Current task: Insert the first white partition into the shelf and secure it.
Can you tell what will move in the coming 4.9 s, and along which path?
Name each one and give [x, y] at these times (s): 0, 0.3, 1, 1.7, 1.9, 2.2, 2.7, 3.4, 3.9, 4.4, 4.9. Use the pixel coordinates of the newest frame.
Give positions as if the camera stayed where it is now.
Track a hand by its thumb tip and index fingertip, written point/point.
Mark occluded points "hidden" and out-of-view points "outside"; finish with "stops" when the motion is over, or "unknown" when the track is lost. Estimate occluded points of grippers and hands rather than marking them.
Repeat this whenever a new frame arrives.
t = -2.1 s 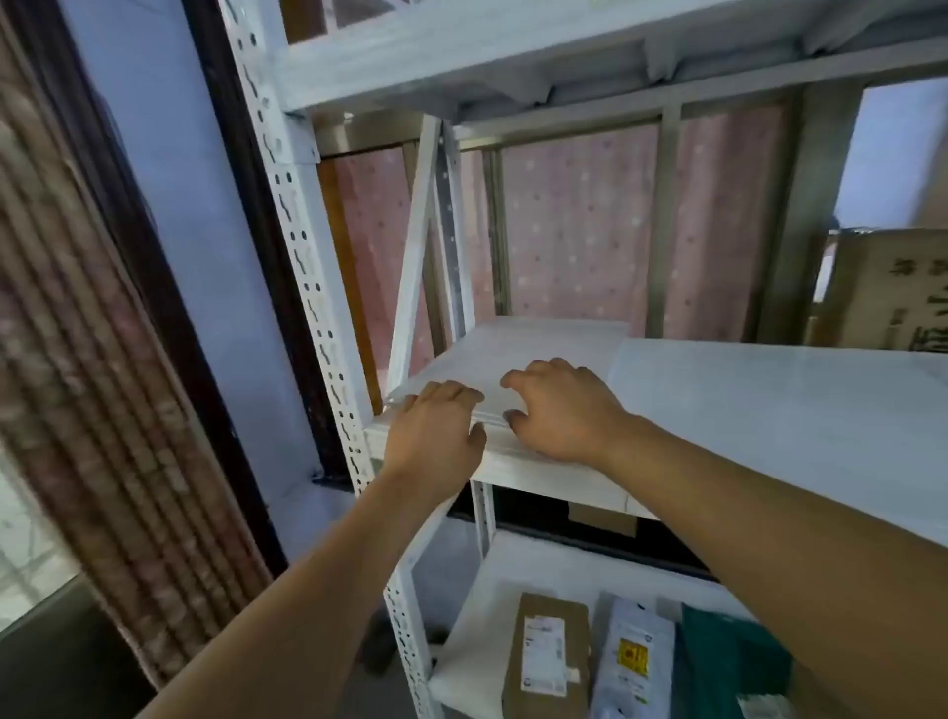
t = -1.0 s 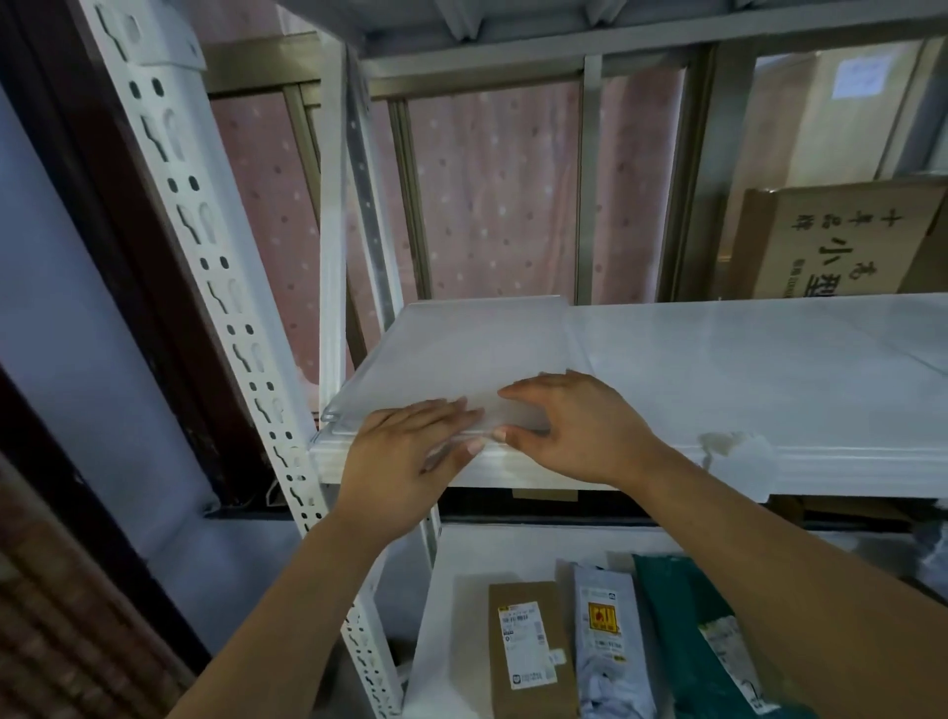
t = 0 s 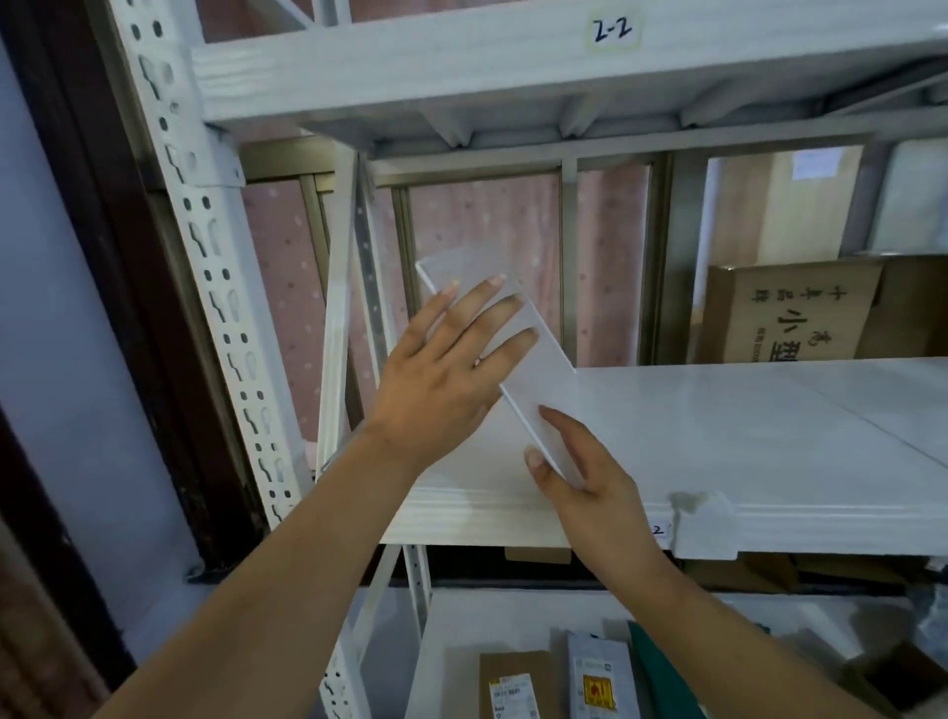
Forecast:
translucent white partition panel: [496, 356] [581, 336] [920, 348] outside outside outside outside outside outside outside outside
left hand: [485, 353]/[518, 326] [577, 291]/[586, 311] outside outside outside outside outside outside outside outside outside
right hand: [532, 454]/[542, 408] [585, 460]/[599, 383] [880, 448]/[923, 363] outside outside outside outside outside outside outside outside

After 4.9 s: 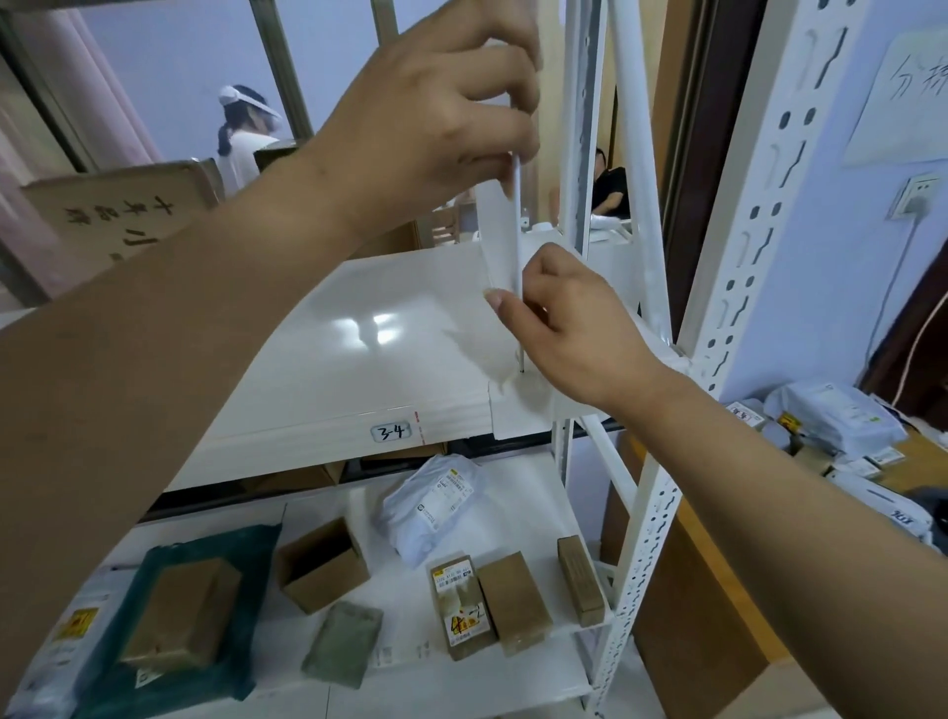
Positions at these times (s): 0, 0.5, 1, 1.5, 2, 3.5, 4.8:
translucent white partition panel: [504, 163] [499, 177] [485, 158] [474, 169] [393, 196] [391, 185] hidden
white plastic partition clip: [520, 406] [520, 406] [519, 405] [510, 404] [419, 422] [408, 423] hidden
left hand: [524, 119]/[511, 134] [529, 146]/[514, 174] [520, 248]/[510, 269] [505, 288]/[503, 305] [399, 303]/[400, 317] [399, 315]/[407, 336] outside
right hand: [496, 292]/[537, 334] [509, 323]/[538, 366] [511, 389]/[541, 374] [503, 390]/[529, 382] [403, 399]/[442, 395] [391, 418]/[428, 387] outside

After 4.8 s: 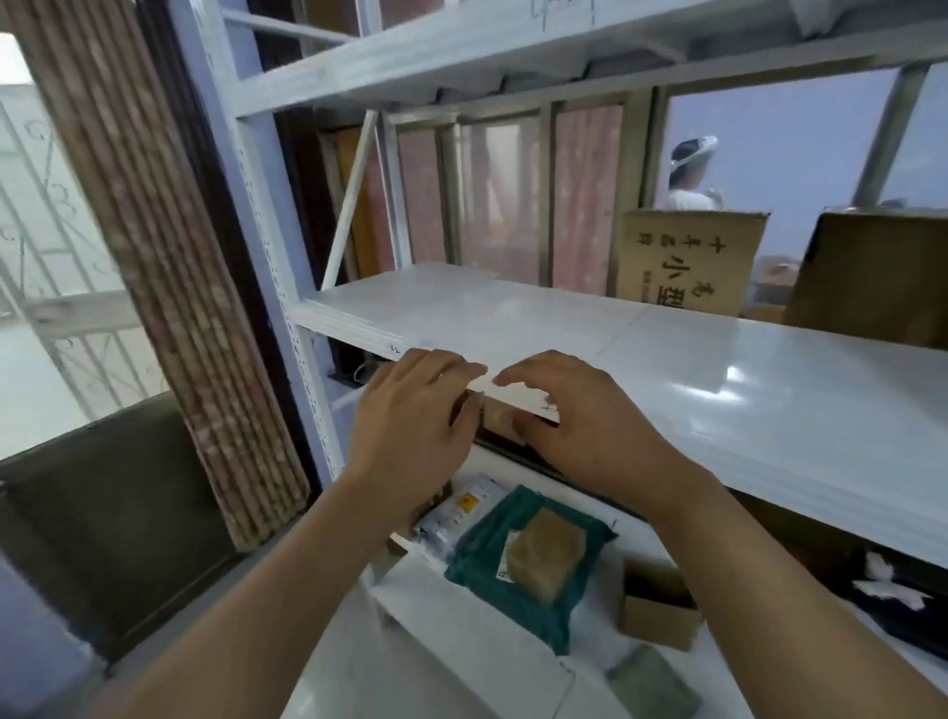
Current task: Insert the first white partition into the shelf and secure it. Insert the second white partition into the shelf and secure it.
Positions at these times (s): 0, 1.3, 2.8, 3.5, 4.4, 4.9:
translucent white partition panel: [415, 292] [415, 292] [485, 250] [591, 303] [784, 240] [823, 260]
left hand: [467, 397]/[475, 367] [322, 312]/[317, 286] [389, 235]/[398, 237] [485, 217]/[490, 238] [669, 242]/[687, 271] [708, 253]/[725, 276]
right hand: [509, 412]/[496, 381] [330, 318]/[343, 285] [388, 292]/[398, 275] [475, 312]/[516, 281] [636, 350]/[678, 319] [667, 364]/[712, 337]

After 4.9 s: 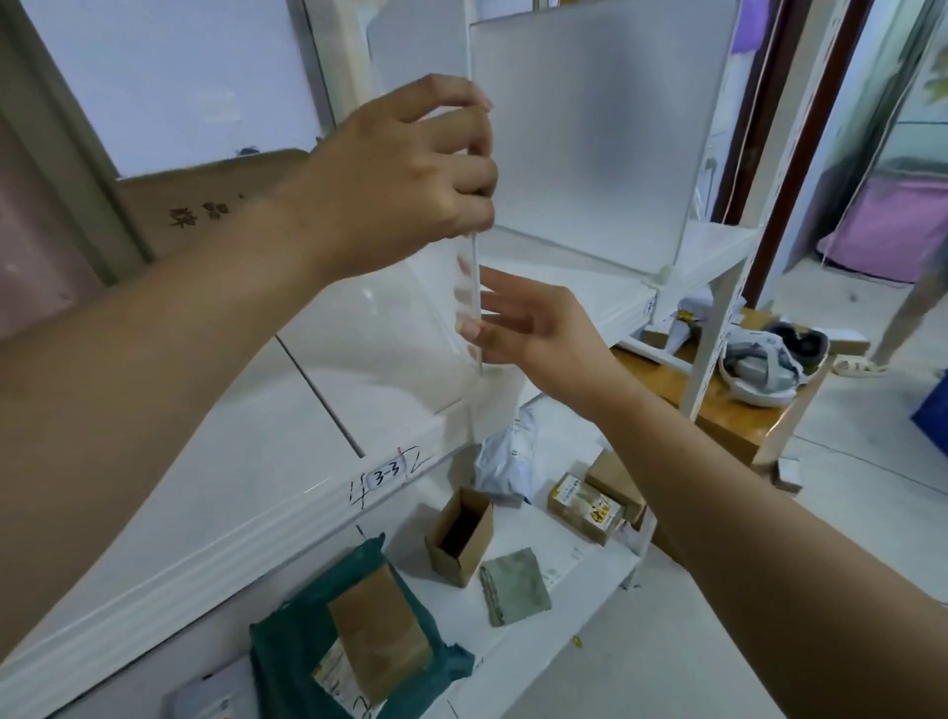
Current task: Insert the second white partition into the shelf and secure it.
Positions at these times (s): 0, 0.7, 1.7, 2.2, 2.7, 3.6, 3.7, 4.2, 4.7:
translucent white partition panel: [432, 170] [419, 187] [400, 166] [393, 156] [394, 189] [292, 239] [294, 237] [285, 224] [285, 224]
white plastic partition clip: [493, 400] [493, 400] [493, 400] [487, 404] [481, 403] [394, 457] stops
left hand: [462, 171]/[459, 198] [470, 159]/[456, 180] [461, 204]/[462, 210] [492, 262]/[483, 280] [476, 311]/[483, 329] [382, 348]/[387, 370] [384, 350]/[386, 373] [343, 426]/[319, 400] outside
right hand: [467, 324]/[467, 273] [471, 319]/[458, 252] [469, 302]/[516, 335] [470, 354]/[508, 370] [485, 386]/[497, 374] [383, 440]/[414, 423] [386, 441]/[413, 424] [402, 456]/[390, 426] outside

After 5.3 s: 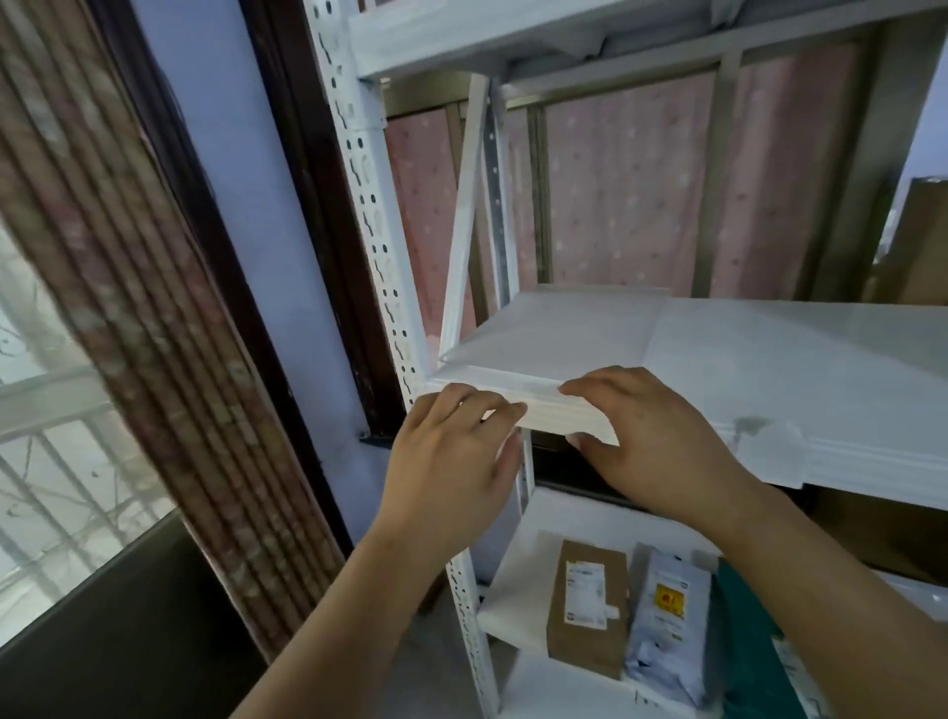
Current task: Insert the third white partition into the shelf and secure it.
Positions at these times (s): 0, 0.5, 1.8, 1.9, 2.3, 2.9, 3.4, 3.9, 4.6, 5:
translucent white partition panel: [563, 334] [563, 334] [628, 273] [673, 263] [755, 249] [819, 226] [840, 222] [819, 236] [814, 223] [866, 228]
left hand: [508, 431]/[513, 406] [538, 395]/[536, 360] [578, 275]/[586, 289] [621, 257]/[629, 267] [737, 206]/[747, 225] [845, 194]/[841, 215] [864, 233]/[861, 245] [854, 237]/[837, 251] [839, 250]/[838, 262] [901, 265]/[888, 281]
right hand: [583, 442]/[568, 391] [546, 397]/[549, 347] [606, 370]/[622, 344] [616, 364]/[636, 339] [708, 363]/[704, 332] [777, 367]/[772, 345] [775, 355]/[805, 375] [786, 356]/[804, 409] [783, 358]/[794, 407] [797, 366]/[808, 414]

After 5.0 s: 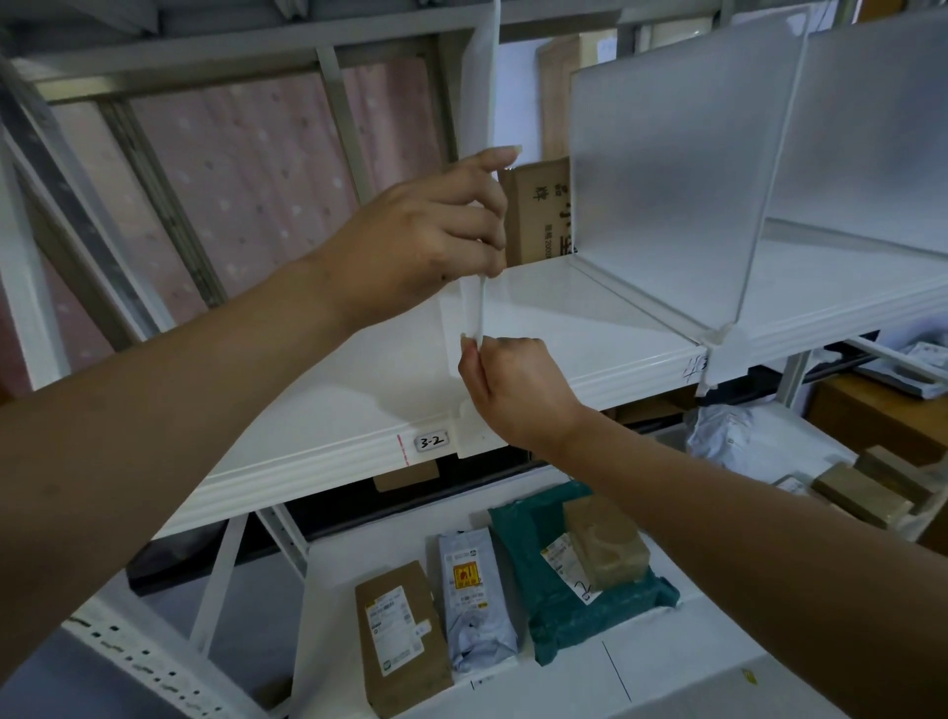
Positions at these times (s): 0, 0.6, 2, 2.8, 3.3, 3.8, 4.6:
translucent white partition panel: [477, 208] [439, 229] [436, 252] [339, 249] [343, 250] [335, 243] [333, 240]
white plastic partition clip: [477, 431] [477, 431] [474, 423] [384, 444] stops
left hand: [497, 234]/[495, 250] [459, 261]/[461, 276] [456, 335]/[462, 345] [366, 359]/[373, 372] [376, 357]/[383, 369] [374, 362]/[385, 373] [371, 350]/[380, 363]
right hand: [467, 341]/[488, 381] [456, 353]/[478, 390] [469, 408]/[484, 402] [359, 418]/[401, 410] [365, 414]/[397, 380] [373, 422]/[397, 407] [385, 416]/[401, 415]

